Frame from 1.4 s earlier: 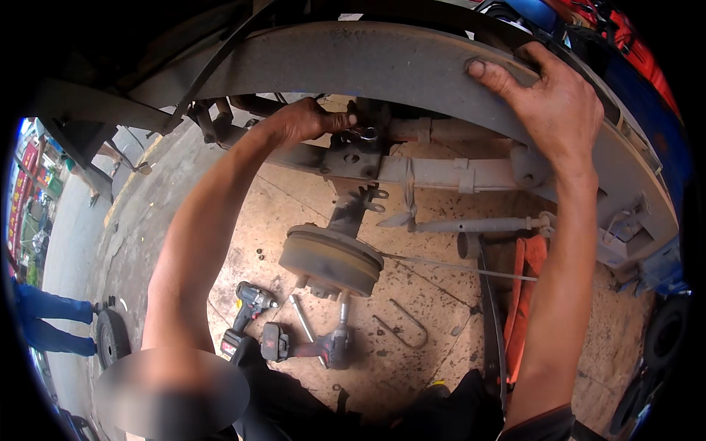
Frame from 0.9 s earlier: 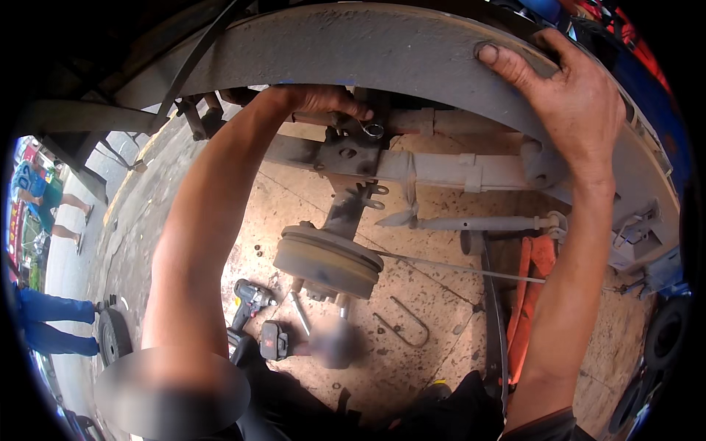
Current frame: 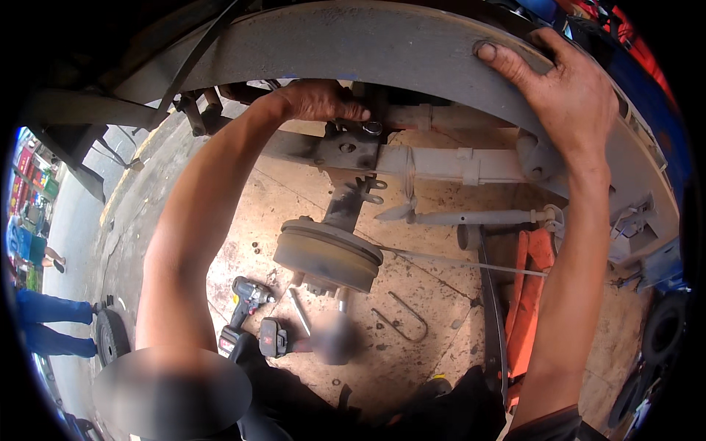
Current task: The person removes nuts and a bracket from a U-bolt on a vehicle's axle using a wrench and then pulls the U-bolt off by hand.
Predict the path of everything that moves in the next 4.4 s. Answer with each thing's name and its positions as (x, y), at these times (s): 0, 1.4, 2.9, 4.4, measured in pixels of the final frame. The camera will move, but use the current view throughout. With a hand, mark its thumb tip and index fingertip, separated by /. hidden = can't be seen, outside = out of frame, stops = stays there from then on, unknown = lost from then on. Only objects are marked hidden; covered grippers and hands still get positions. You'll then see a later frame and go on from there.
silver double-ended ring wrench: (324, 110) (437, 134) (329, 105) (294, 132)
left hand: (366, 118)/(343, 113) (436, 116)/(448, 123) (369, 124)/(355, 106) (317, 122)/(305, 130)

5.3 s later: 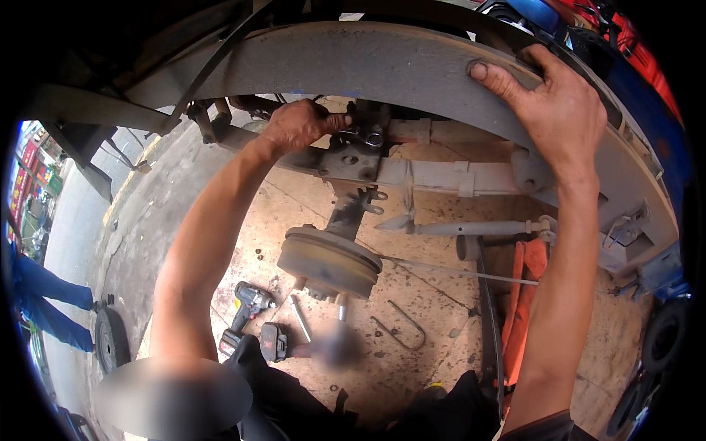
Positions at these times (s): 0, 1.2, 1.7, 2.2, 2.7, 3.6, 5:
silver double-ended ring wrench: (320, 126) (299, 148) (327, 123) (337, 115) (318, 124) (436, 157) (316, 128)
left hand: (348, 119)/(323, 125) (325, 141)/(310, 154) (348, 127)/(329, 133) (354, 122)/(345, 93) (346, 123)/(322, 134) (420, 134)/(433, 141) (345, 121)/(326, 131)

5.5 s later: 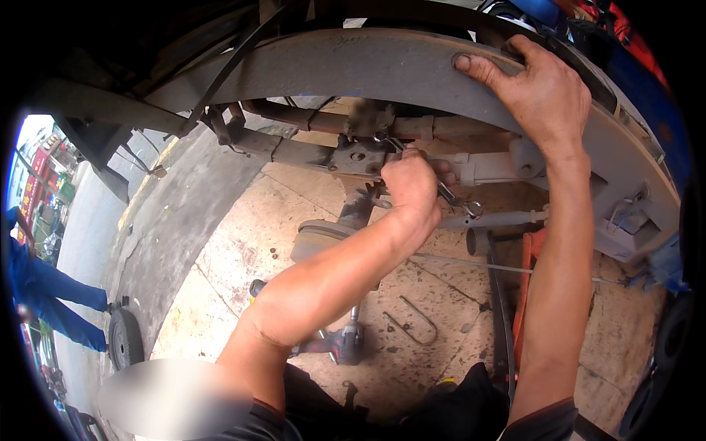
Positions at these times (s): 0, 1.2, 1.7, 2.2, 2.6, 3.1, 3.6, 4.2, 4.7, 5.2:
silver double-ended ring wrench: (430, 176) (339, 120) (329, 124) (439, 146) (447, 151) (329, 166) (335, 127) (349, 118) stops
left hand: (412, 145)/(426, 150) (366, 122)/(356, 116) (365, 122)/(347, 132) (424, 127)/(438, 132) (430, 131)/(440, 138) (356, 142)/(352, 157) (366, 124)/(352, 126) (378, 117)/(360, 119) (376, 117)/(363, 99) (375, 117)/(363, 114)
right hand: (458, 71)/(517, 43) (467, 75)/(524, 48) (460, 73)/(516, 46) (459, 64)/(514, 44) (495, 68)/(532, 47) (469, 72)/(522, 44) stops

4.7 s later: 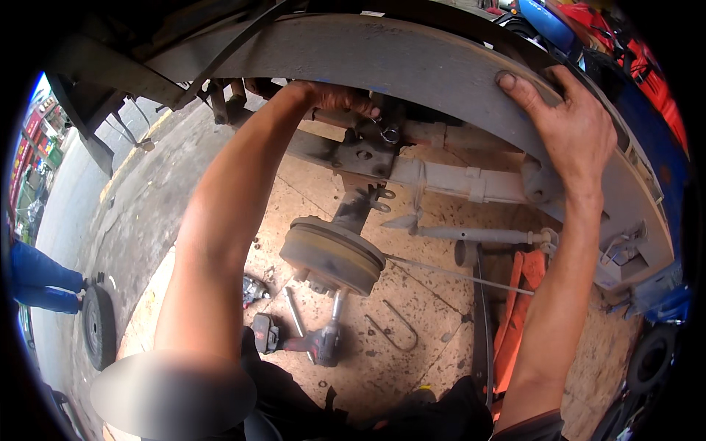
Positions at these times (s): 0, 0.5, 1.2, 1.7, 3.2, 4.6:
silver double-ended ring wrench: (351, 112) (352, 113) (453, 154) (325, 140) (380, 196) (296, 363)
left hand: (383, 116)/(370, 95) (381, 115)/(367, 110) (426, 129)/(434, 130) (363, 131)/(356, 139) (364, 146)/(375, 154) (292, 368)/(288, 365)
right hand: (503, 87)/(549, 74) (502, 86)/(549, 72) (498, 86)/(551, 77) (494, 84)/(545, 67) (501, 92)/(547, 80) (393, 132)/(405, 126)

